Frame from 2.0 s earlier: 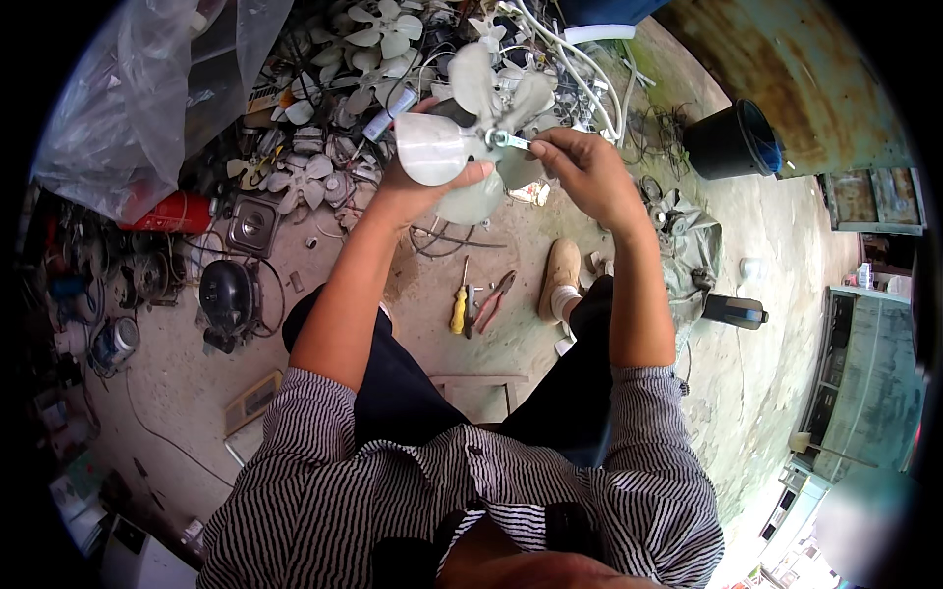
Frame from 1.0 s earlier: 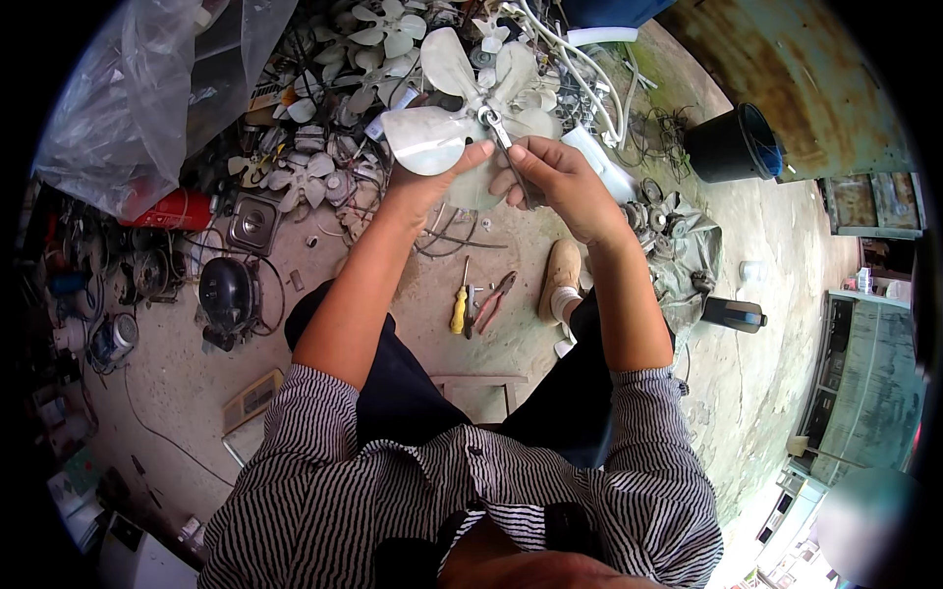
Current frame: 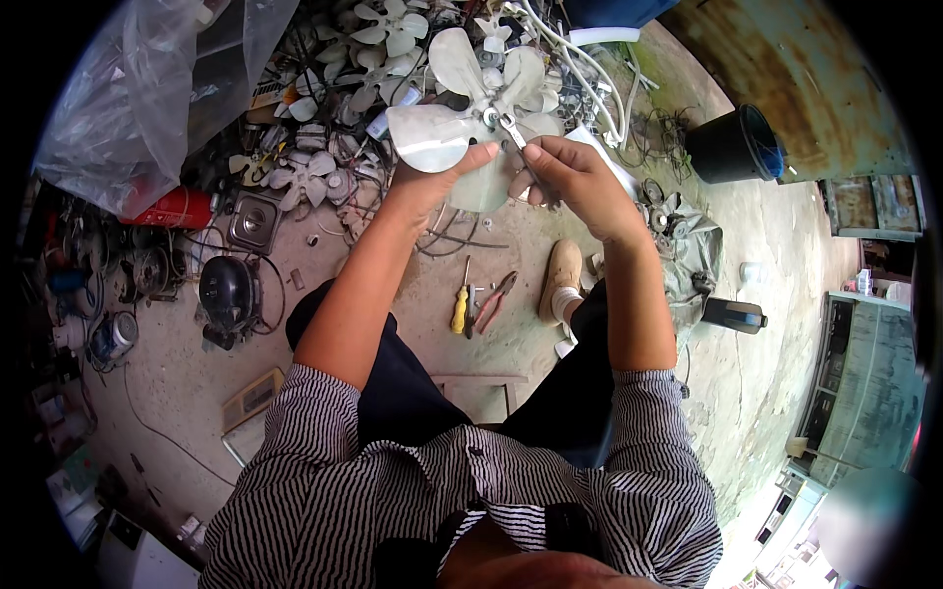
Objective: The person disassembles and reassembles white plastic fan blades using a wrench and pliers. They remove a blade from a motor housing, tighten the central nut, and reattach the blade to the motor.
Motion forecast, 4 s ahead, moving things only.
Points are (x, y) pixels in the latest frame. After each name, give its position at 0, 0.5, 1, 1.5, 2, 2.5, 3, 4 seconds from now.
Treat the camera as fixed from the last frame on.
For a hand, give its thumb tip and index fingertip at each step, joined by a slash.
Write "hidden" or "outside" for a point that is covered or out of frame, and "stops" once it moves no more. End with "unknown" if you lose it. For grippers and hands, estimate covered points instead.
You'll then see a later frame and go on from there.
metal combination wrench: (528, 156) (515, 162) (552, 145) (520, 158) (525, 156) (545, 151) (512, 166) (528, 167)
left hand: (495, 149)/(473, 125) (497, 157)/(467, 123) (503, 168)/(457, 114) (493, 148)/(475, 128) (497, 156)/(452, 108) (497, 161)/(452, 114) (492, 156)/(445, 112) (496, 152)/(477, 128)
right hand: (530, 147)/(515, 166) (516, 150)/(497, 168) (556, 143)/(556, 148) (523, 150)/(504, 166) (525, 148)/(510, 165) (537, 145)/(528, 160) (513, 148)/(493, 166) (524, 145)/(509, 170)

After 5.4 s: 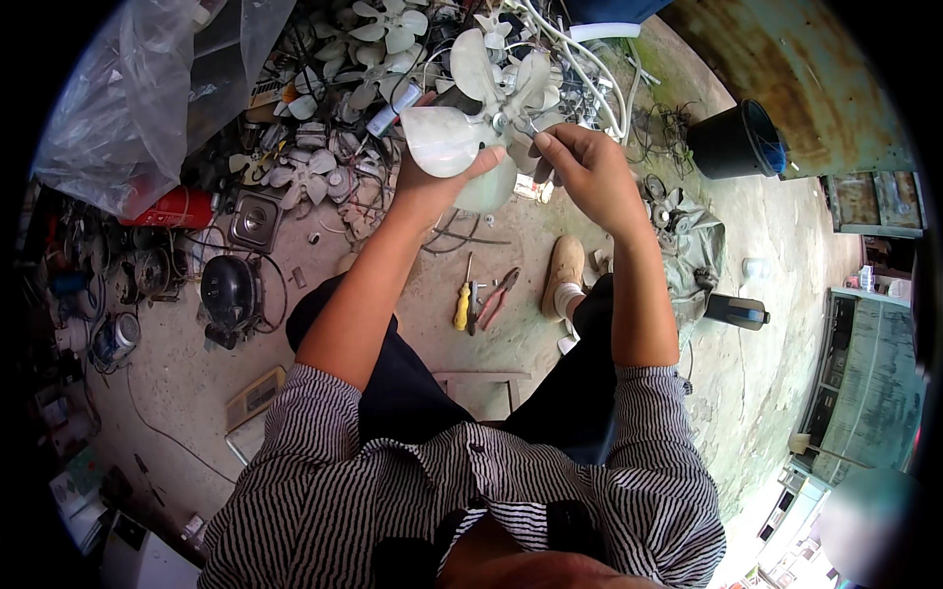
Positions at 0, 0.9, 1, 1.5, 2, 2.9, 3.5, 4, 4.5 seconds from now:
metal combination wrench: (548, 144) (521, 166) (530, 162) (553, 146) (527, 161) (561, 143) (522, 167) (533, 165) (549, 150)
left hand: (503, 158)/(437, 98) (500, 151)/(439, 98) (503, 154)/(440, 96) (508, 164)/(458, 106) (502, 151)/(472, 119) (508, 155)/(471, 118) (500, 150)/(456, 104) (501, 164)/(433, 99) (504, 155)/(470, 118)
right hand: (538, 140)/(536, 152) (520, 137)/(499, 158) (525, 140)/(508, 160) (547, 143)/(550, 154) (523, 138)/(506, 159) (548, 133)/(539, 149) (522, 136)/(496, 154) (522, 142)/(507, 159) (538, 133)/(527, 153)

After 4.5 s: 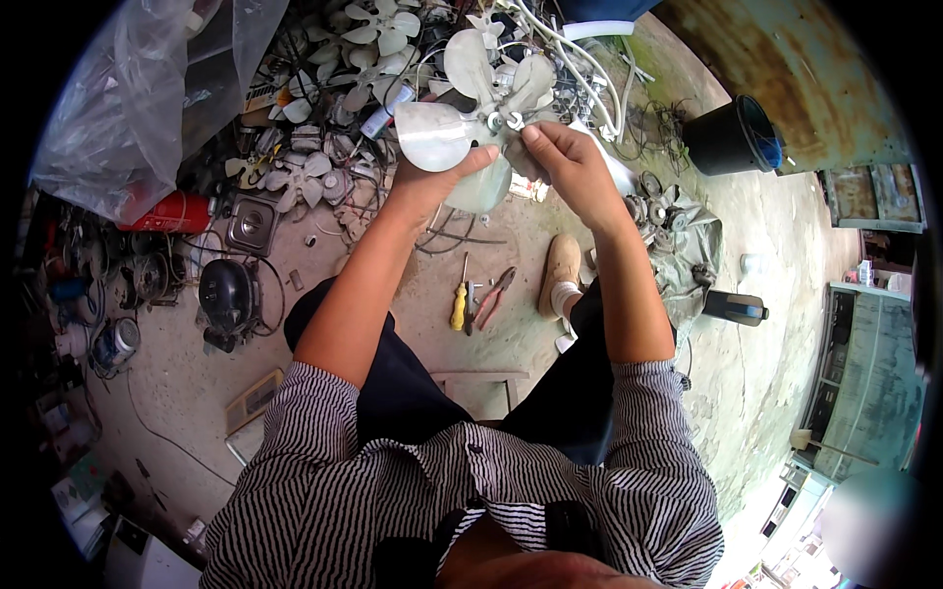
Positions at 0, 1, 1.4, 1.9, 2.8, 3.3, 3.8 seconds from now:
white fan blade on motor: (482, 119) (473, 120) (479, 127) (477, 120) (478, 126) (473, 123) (479, 144)
metal combination wrench: (536, 149) (513, 168) (536, 146) (518, 166) (536, 153) (511, 170) (534, 162)
left hand: (492, 155)/(459, 119) (487, 158)/(412, 92) (496, 161)/(445, 111) (493, 155)/(434, 102) (492, 163)/(460, 124) (487, 157)/(438, 105) (485, 177)/(441, 116)
right hand: (525, 131)/(515, 152) (506, 138)/(487, 158) (529, 137)/(525, 149) (511, 137)/(491, 159) (521, 137)/(512, 159) (505, 137)/(488, 161) (520, 154)/(526, 154)

